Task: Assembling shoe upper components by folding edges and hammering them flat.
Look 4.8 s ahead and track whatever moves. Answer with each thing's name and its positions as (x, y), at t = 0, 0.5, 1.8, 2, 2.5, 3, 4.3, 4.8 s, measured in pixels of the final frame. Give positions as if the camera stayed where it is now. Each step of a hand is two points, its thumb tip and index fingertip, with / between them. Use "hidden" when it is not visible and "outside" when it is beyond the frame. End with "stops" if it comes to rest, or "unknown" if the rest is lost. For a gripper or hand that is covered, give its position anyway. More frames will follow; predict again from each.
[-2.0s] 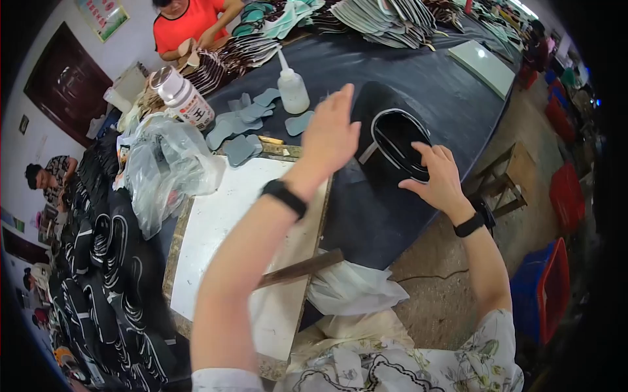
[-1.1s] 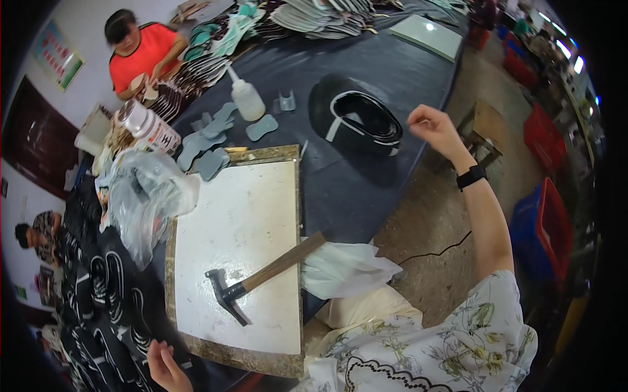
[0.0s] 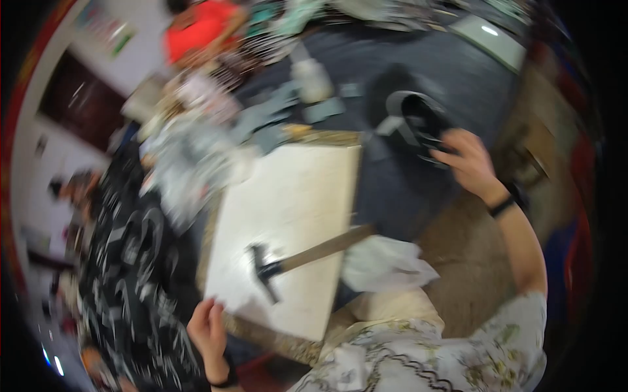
black shoe upper with gray trim: hidden (144, 242) (239, 253) (238, 265) (242, 276) (255, 261) (323, 372) (315, 353)
left hand: (215, 307)/(215, 300) (153, 284)/(146, 278) (262, 303)/(254, 299) (262, 309)/(261, 304) (265, 307)/(265, 303) (247, 288)/(243, 286) (297, 367)/(293, 365) (315, 351)/(309, 344)
right hand: (451, 161)/(439, 155) (453, 151)/(441, 133) (275, 292)/(270, 286) (279, 305)/(272, 298) (280, 307)/(275, 301) (281, 284)/(275, 287) (313, 365)/(316, 360) (334, 338)/(321, 337)

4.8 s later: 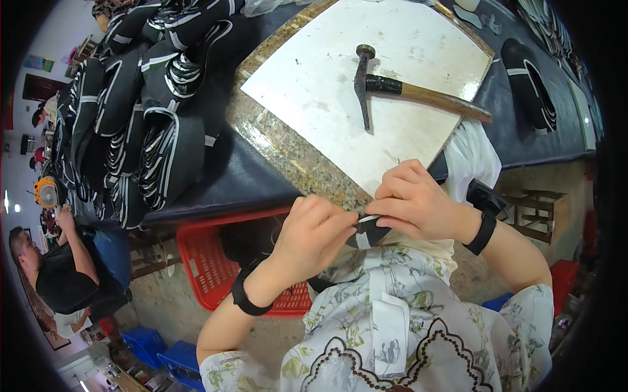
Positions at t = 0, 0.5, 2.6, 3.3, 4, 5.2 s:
wooden-handled hammer: (414, 92) (414, 92) (414, 92) (414, 92) (414, 92) (425, 221)
black shoe upper with gray trim: (365, 233) (371, 235) (377, 231) (378, 232) (383, 226) (375, 229)
left hand: (349, 231)/(354, 218) (347, 243)/(356, 230) (356, 243)/(366, 227) (354, 243)/(365, 226) (356, 241)/(362, 225) (361, 238)/(362, 228)
right hand: (384, 224)/(375, 213) (391, 229)/(373, 227) (396, 221)/(391, 216) (399, 220)/(386, 216) (413, 188)/(404, 176) (425, 234)/(430, 210)

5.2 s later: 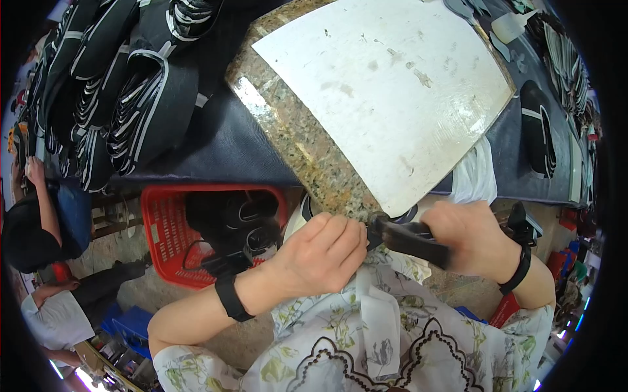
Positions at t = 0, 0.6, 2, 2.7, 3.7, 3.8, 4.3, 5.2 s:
wooden-handled hammer: (420, 235) (415, 239) (429, 239) (420, 232) (402, 238) (405, 238) (454, 94) (434, 51)
black shoe upper with gray trim: (371, 235) (359, 234) (372, 240) (365, 241) (321, 219) (322, 218) (378, 239) (416, 191)
left hand: (354, 241)/(358, 232) (350, 245)/(352, 230) (353, 248)/(361, 227) (354, 249)/(357, 232) (348, 249)/(349, 246) (348, 250)/(348, 247) (350, 256)/(356, 238) (443, 98)/(461, 63)
right hand: (419, 248)/(432, 228) (414, 251)/(427, 232) (426, 254)/(442, 230) (415, 253)/(435, 226) (405, 258)/(428, 230) (406, 259)/(429, 231) (441, 104)/(451, 95) (449, 130)/(421, 90)

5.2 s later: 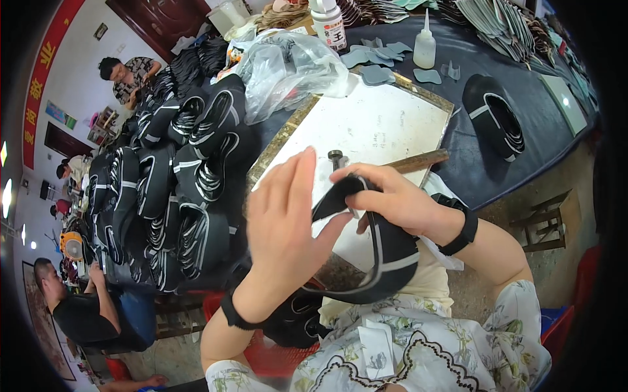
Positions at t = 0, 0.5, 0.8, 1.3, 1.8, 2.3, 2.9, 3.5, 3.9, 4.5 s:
black shoe upper with gray trim: (378, 245) (368, 227) (372, 224) (375, 223) (379, 224) (509, 135) (498, 118) stops
black shoe upper with gray trim: hidden hidden hidden hidden hidden hidden hidden (217, 96) (213, 107) (237, 98)
left hand: (324, 197)/(319, 176) (347, 188)/(350, 190) (352, 181)/(352, 187) (346, 180)/(352, 181) (367, 171)/(366, 170) (471, 209)/(481, 185) (494, 101)/(475, 71) (369, 79)/(373, 47) (206, 154)/(201, 148) (270, 124)/(268, 128)
right hand: (349, 205)/(333, 188) (378, 175)/(382, 182) (375, 167)/(375, 175) (391, 179)/(382, 183) (388, 173)/(391, 173) (567, 114)/(568, 104) (519, 175)/(537, 163) (528, 175)/(537, 159) (496, 155)/(497, 133) (357, 155)/(340, 142)

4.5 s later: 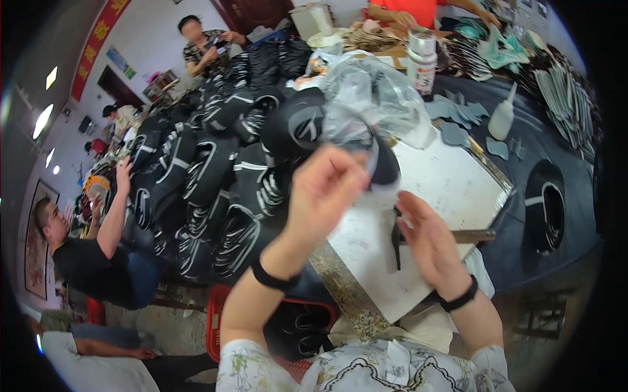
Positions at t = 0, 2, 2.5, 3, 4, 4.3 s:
black shoe upper with gray trim: (339, 137) hidden hidden hidden (412, 246) (420, 247)
left hand: (361, 172)/(358, 175) (246, 343)/(243, 340) (309, 343)/(295, 333) (287, 335)/(287, 334) (361, 282)/(356, 273) (362, 288)/(366, 283)

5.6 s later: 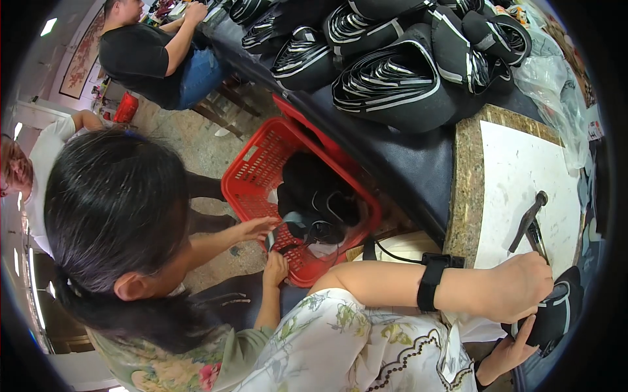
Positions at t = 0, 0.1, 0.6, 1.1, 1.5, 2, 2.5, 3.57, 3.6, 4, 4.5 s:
black shoe upper with gray trim: (554, 312) (554, 308) (556, 305) (548, 281) (495, 358) (449, 291) (448, 293) (441, 300) (440, 301) (437, 289) (437, 292)
left hand: (529, 309)/(532, 295) (523, 309)/(526, 297) (531, 310)/(532, 300) (520, 314)/(532, 291) outside/(506, 359) (447, 280)/(443, 265) (441, 275)/(446, 259) (426, 275)/(447, 275) (424, 276)/(445, 276) (419, 292)/(436, 283) (417, 291)/(438, 283)
right hand: (521, 326)/(537, 313) (521, 328)/(537, 311) (536, 320)/(544, 307) (543, 318)/(545, 290) outside/(565, 295) (466, 287)/(473, 286) (461, 293)/(472, 290) (451, 291)/(454, 285) (449, 292)/(452, 287) stops

